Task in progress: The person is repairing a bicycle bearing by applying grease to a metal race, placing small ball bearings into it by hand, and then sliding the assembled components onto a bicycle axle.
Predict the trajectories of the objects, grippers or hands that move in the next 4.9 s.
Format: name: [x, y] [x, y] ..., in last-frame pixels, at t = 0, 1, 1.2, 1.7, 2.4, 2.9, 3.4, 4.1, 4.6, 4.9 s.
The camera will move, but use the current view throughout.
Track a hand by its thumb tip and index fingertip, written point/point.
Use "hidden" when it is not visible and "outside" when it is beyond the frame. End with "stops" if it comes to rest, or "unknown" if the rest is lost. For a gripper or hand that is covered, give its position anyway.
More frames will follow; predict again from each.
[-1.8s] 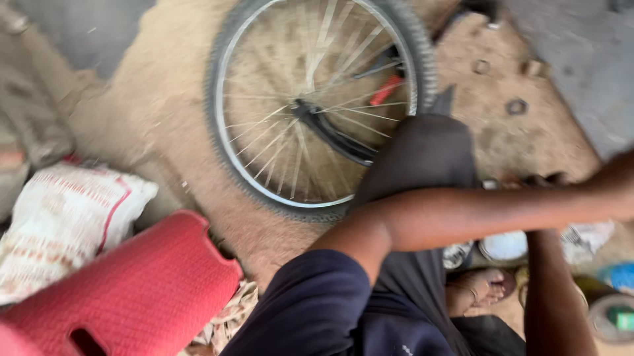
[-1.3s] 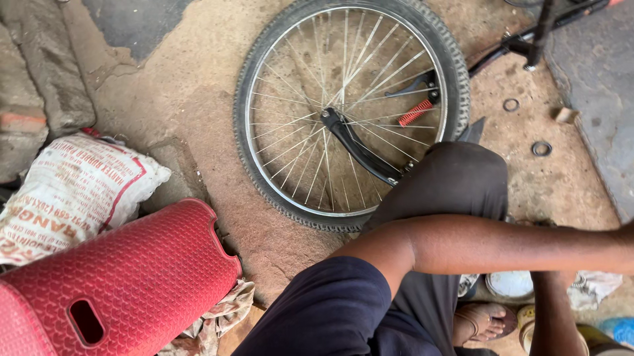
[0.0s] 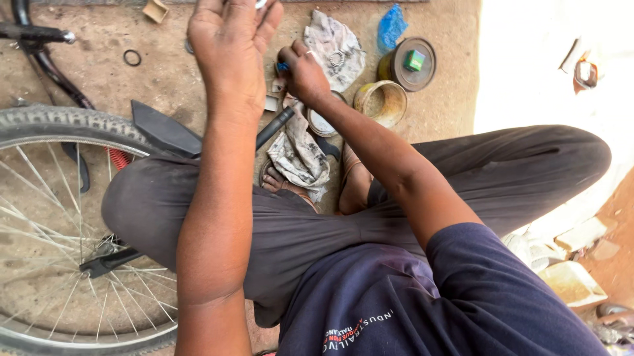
silver metal bearing race: [261, 3] outside outside outside [260, 4] [261, 5] stops
right hand: [280, 77]/[280, 63] [282, 97]/[282, 76] [286, 70]/[295, 52] [290, 83]/[275, 59] [279, 87]/[272, 60] [277, 87]/[274, 61] [281, 82]/[277, 54] stops

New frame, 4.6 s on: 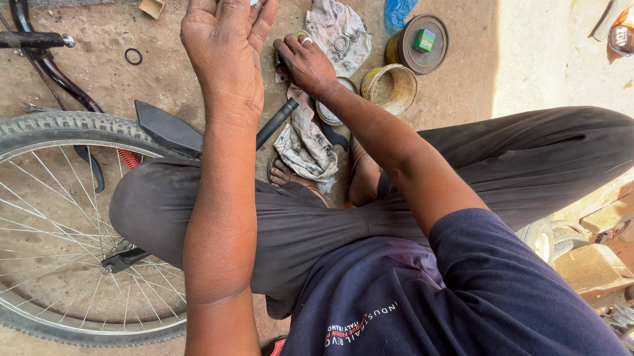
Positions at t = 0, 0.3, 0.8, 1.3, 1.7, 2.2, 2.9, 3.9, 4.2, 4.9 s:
silver metal bearing race: [254, 2] outside outside outside outside [272, 1] [310, 24] [305, 17] [312, 13] [311, 7]
small green and blue box: [278, 59] [278, 60] [279, 58] [281, 61] [300, 46] [329, 70] [381, 112] hidden hidden hidden
round metal tin lid: [335, 105] [335, 105] [335, 105] [335, 105] [335, 105] [335, 105] [335, 105] [338, 83] [367, 77] [361, 86]
yellow tin can: [389, 89] [389, 89] [389, 89] [389, 89] [389, 89] [389, 89] [389, 89] [389, 89] [368, 84] [359, 92]
left hand: outside outside outside outside outside [267, 2]/outside [304, 24]/[308, 6] [311, 16]/outside [312, 10]/outside [309, 6]/outside
right hand: [280, 73]/[277, 43] [282, 69]/[277, 41] [279, 59]/[279, 46] [281, 76]/[279, 53] [292, 58]/[297, 38] [383, 110]/[377, 106] [365, 64]/[369, 49] [356, 86]/[357, 74] [358, 105]/[366, 93] [344, 100]/[329, 86]

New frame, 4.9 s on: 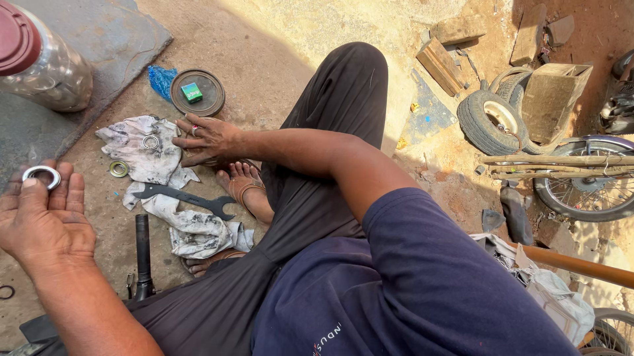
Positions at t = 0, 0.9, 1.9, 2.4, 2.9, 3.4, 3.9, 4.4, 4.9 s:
silver metal bearing race: [42, 178] [49, 168] [67, 164] [94, 218] [115, 230] [99, 233] [100, 232] [93, 238] [94, 236]
round metal tin lid: [201, 141] [239, 137] [213, 145] [192, 152] stops
yellow tin can: [203, 146] [238, 141] [211, 151] [188, 158] stops
left hand: [34, 182]/[25, 170] [39, 173]/[32, 161] [57, 165]/[52, 154] [92, 218]/[88, 203] [94, 239]/[95, 221] [82, 245]/[99, 225] [82, 243]/[95, 226] [78, 247]/[85, 231] [78, 247]/[90, 231]
right hand: [205, 160]/[181, 166] [250, 164]/[217, 131] [204, 154]/[199, 104] [121, 228]/[72, 206] [125, 238]/[83, 233] [102, 247]/[83, 229] [110, 246]/[84, 228] [106, 251]/[67, 238] [110, 246]/[70, 232]

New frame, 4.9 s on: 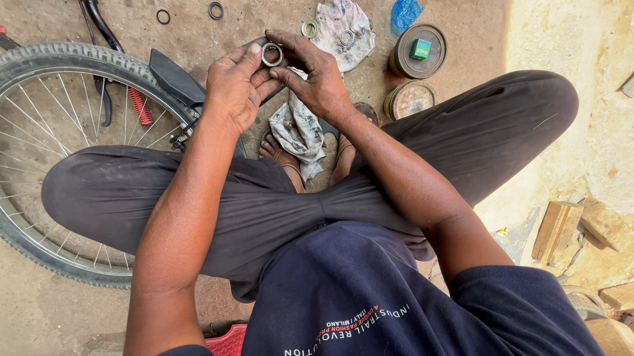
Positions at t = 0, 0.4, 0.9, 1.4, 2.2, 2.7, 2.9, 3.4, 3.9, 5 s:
silver metal bearing race: [271, 54] [272, 55] [277, 53] [284, 51] [288, 46] [296, 48] stops
left hand: [254, 46]/[267, 45] [256, 49]/[266, 46] [257, 47]/[271, 46] [265, 50]/[279, 45] [268, 50]/[280, 41] [275, 51]/[291, 40] [276, 51]/[293, 38] [279, 53]/[297, 42] [280, 55]/[296, 43] [285, 56]/[288, 45]
right hand: [273, 76]/[272, 34] [275, 72]/[274, 37] [282, 55]/[275, 32] [286, 50]/[278, 33] [279, 66]/[282, 24] [294, 65]/[288, 27] [296, 65]/[288, 28] [300, 64]/[289, 25] stops

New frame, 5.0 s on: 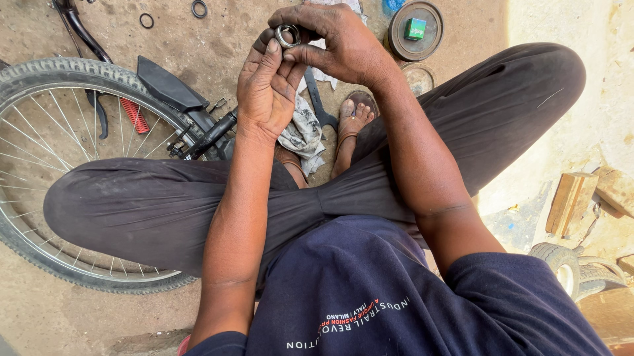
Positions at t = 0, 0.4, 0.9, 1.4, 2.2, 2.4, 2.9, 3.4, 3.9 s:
silver metal bearing race: [287, 36] [287, 34] [285, 36] [281, 35] [288, 36] [284, 37] [284, 44] [279, 49] [275, 52]
left hand: [272, 47]/[274, 34] [274, 44]/[271, 35] [276, 45]/[266, 37] [273, 41]/[260, 33] [269, 39]/[272, 28] [275, 39]/[271, 27] [276, 47]/[272, 36] [271, 53]/[262, 46] [273, 52]/[271, 47]
right hand: [288, 55]/[277, 14] [287, 57]/[279, 15] [285, 61]/[282, 18] [285, 50]/[277, 14] [295, 26]/[289, 31] [290, 28]/[287, 34] [290, 40]/[284, 23] [272, 67]/[267, 43] [269, 69]/[269, 31]

